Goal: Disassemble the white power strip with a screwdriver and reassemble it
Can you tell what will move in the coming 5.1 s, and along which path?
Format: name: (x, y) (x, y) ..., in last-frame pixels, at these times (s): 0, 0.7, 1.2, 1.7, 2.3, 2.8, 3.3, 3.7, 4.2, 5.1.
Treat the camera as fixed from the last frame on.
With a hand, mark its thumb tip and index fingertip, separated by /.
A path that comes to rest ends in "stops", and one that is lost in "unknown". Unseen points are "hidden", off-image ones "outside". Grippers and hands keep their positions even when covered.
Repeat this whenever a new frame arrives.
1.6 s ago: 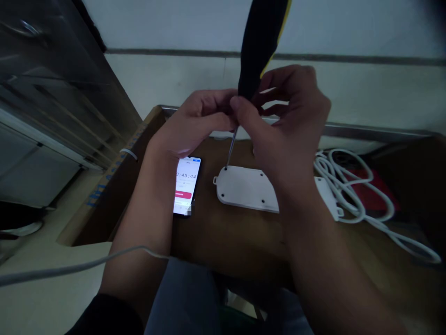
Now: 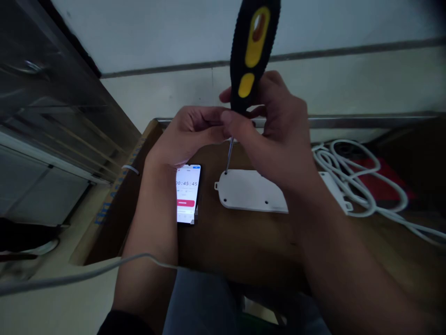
black and yellow screwdriver: (242, 93) (233, 93) (236, 98) (232, 97) (235, 97) (238, 95) (240, 95) (236, 97) (234, 99) (232, 100)
left hand: (237, 129)/(229, 135) (235, 131)/(239, 132) (236, 135)/(229, 135) (235, 135)/(230, 131) (237, 139)/(235, 135) (234, 143)/(238, 133) (235, 140)/(240, 133) (239, 141)/(238, 138) (240, 139)/(226, 142) (241, 134)/(229, 138)
right hand: (224, 118)/(225, 108) (219, 118)/(239, 109) (218, 123)/(226, 110) (227, 124)/(228, 108) (228, 126)/(227, 107) (229, 125)/(230, 106) (235, 121)/(232, 104) (230, 125)/(229, 108) (224, 128)/(222, 107) (233, 119)/(229, 108)

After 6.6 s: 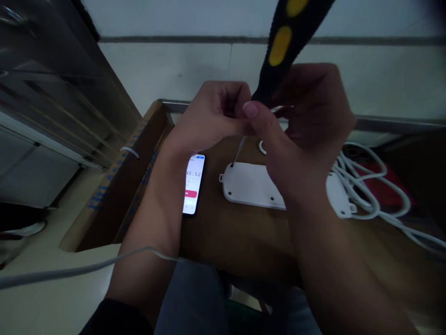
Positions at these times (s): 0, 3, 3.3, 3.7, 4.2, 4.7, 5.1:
black and yellow screwdriver: (268, 81) (267, 74) (270, 72) (273, 77) (277, 72) stops
left hand: (280, 121)/(236, 121) (256, 128)/(239, 123) unknown
right hand: (248, 110)/(269, 94) (252, 111)/(262, 91) (246, 111)/(258, 88) (249, 110)/(256, 89) (251, 110)/(259, 87) (253, 107)/(260, 86) (255, 106)/(261, 84)

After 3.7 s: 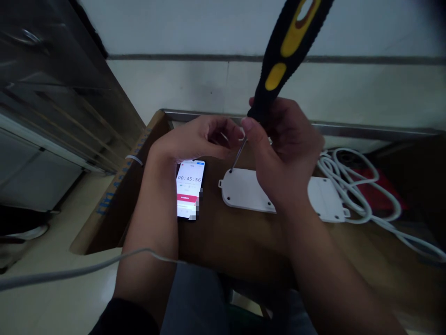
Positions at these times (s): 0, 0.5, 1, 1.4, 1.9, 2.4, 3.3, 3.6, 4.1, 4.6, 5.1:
black and yellow screwdriver: (265, 96) (267, 94) (268, 94) (269, 94) (270, 94) (271, 95) (266, 97) (264, 96) (267, 97) (270, 99) (282, 102)
left hand: (238, 157)/(241, 146) (226, 174)/(226, 174) stops
right hand: (244, 125)/(250, 106) (246, 125)/(252, 105) (247, 123)/(253, 104) (249, 122)/(253, 103) (249, 122)/(255, 102) (249, 122)/(256, 100) (249, 123)/(248, 105) (248, 121)/(246, 103) (255, 121)/(244, 104) (254, 126)/(251, 95) (264, 132)/(257, 113)

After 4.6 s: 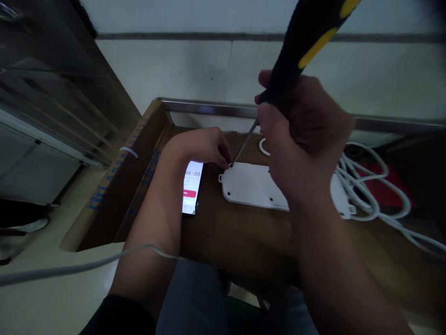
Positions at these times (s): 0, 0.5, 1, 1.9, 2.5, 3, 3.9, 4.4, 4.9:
black and yellow screwdriver: (282, 79) (295, 83) (292, 80) (290, 74) (295, 75) (289, 74) (289, 74) (273, 81) (270, 80)
left hand: (227, 168)/(227, 167) (227, 168)/(228, 167) (226, 168)/(228, 167) (227, 168)/(228, 168) (226, 168)/(228, 168) (226, 167)/(227, 168) (226, 167)/(228, 167) (254, 139)/(255, 138) (263, 141)/(244, 135)
right hand: (260, 113)/(259, 75) (272, 121)/(265, 97) (256, 107)/(254, 92) (262, 100)/(267, 90) (268, 98)/(270, 84) (261, 98)/(265, 89) (261, 101)/(264, 87) (266, 105)/(260, 79) (256, 112)/(266, 84)

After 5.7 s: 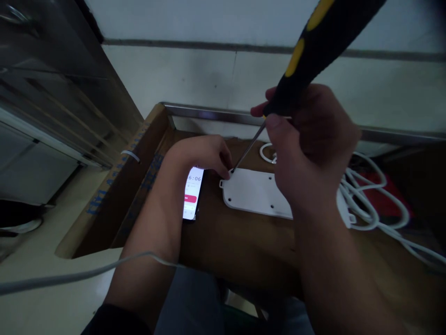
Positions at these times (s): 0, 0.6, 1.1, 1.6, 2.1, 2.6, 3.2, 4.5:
black and yellow screwdriver: (288, 91) (298, 92) (300, 91) (302, 90) (302, 91) (296, 94) stops
right hand: (268, 123)/(264, 104) (268, 114)/(264, 106) (271, 112)/(266, 104) (273, 113)/(269, 105) (274, 111)/(269, 105) (269, 114)/(264, 105) stops

